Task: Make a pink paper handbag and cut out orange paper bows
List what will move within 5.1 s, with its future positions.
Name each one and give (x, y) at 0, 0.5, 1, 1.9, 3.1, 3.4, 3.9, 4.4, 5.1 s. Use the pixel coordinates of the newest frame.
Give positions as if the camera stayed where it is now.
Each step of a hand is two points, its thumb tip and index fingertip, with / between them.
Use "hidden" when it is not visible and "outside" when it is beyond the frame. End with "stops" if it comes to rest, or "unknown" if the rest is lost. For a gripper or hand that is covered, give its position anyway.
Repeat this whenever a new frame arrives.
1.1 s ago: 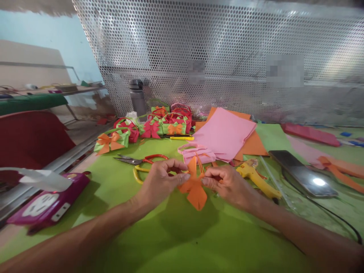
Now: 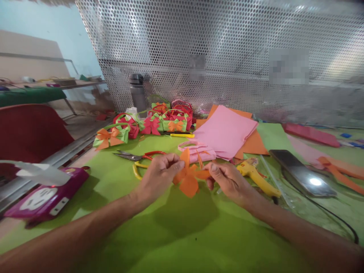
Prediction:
orange paper bow cutout: (187, 174) (175, 151) (173, 149) (182, 161) (194, 177) (196, 180) (197, 183) (199, 191) (195, 186)
left hand: (185, 163)/(180, 172) (169, 143)/(166, 146) (166, 142)/(163, 144) (178, 152)/(176, 159) (192, 170)/(188, 175) (194, 173)/(190, 177) (188, 171)/(184, 170) (201, 217)/(202, 211) (193, 208)/(201, 199)
right hand: (208, 163)/(209, 184) (188, 212)/(177, 195) (185, 164)/(180, 166) (205, 154)/(203, 161) (207, 169)/(206, 164) (205, 180)/(203, 171) (207, 182)/(206, 172) (208, 186)/(197, 173) (233, 153)/(227, 149)

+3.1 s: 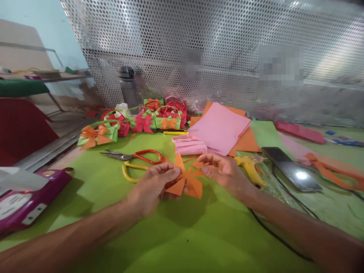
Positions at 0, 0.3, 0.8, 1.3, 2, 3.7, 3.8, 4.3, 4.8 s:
orange paper bow cutout: (187, 177) (188, 180) (190, 183) (192, 191) (188, 186) stops
yellow hot glue gun: (249, 169) (249, 169) (249, 169) (249, 169) (249, 169) (240, 149) (233, 157) (223, 175) (221, 181)
left hand: (184, 171)/(180, 176) (186, 173)/(182, 177) (180, 171)/(176, 171) (193, 219)/(194, 213) (185, 209)/(193, 200) (182, 215)/(183, 207) (183, 220)/(182, 208) (184, 230)/(181, 205) (185, 227)/(181, 206)
right hand: (200, 169)/(198, 163) (197, 180)/(196, 171) (199, 182)/(199, 172) (200, 186)/(190, 173) (226, 152)/(220, 148) (236, 165)/(228, 167) (232, 176)/(223, 172) (225, 201)/(221, 195) (223, 203)/(225, 203)

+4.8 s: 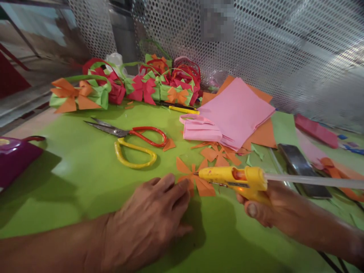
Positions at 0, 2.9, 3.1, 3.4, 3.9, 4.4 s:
yellow hot glue gun: (239, 180) (240, 184) (236, 184) (249, 186) (257, 169) (260, 168)
left hand: (191, 229)/(186, 201) (192, 226)/(186, 200) (191, 224)/(186, 201) (190, 223)/(185, 200) (185, 208)/(187, 192) (183, 205)/(187, 187)
right hand: (242, 209)/(243, 208) (238, 209)/(239, 209) (237, 210)/(240, 209) (249, 215)/(248, 215) (266, 183)/(263, 164) (271, 177)/(270, 169)

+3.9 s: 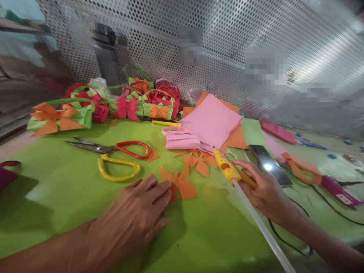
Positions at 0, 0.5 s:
right hand: (236, 180)/(233, 164) (244, 175)/(243, 168)

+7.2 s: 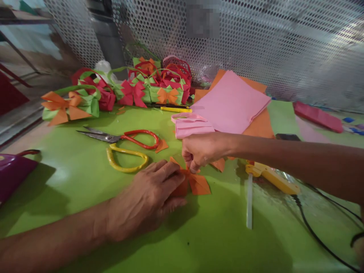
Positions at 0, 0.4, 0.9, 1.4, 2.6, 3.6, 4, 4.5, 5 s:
left hand: (186, 196)/(187, 180) (184, 181)/(196, 173) (179, 175)/(196, 175) (177, 173)/(193, 172) (176, 176)/(190, 176) (172, 178)/(189, 175) stops
right hand: (195, 172)/(194, 171) (195, 172)/(192, 169) (196, 170)/(190, 170) (202, 164)/(204, 166) (205, 178)/(198, 181) (201, 175)/(204, 183) (199, 174)/(200, 180) stops

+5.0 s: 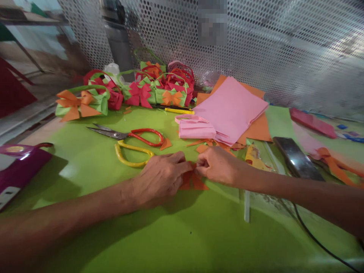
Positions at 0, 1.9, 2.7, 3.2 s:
left hand: (177, 173)/(192, 171) (175, 181)/(174, 174) (175, 183)/(170, 181) (185, 173)/(189, 170)

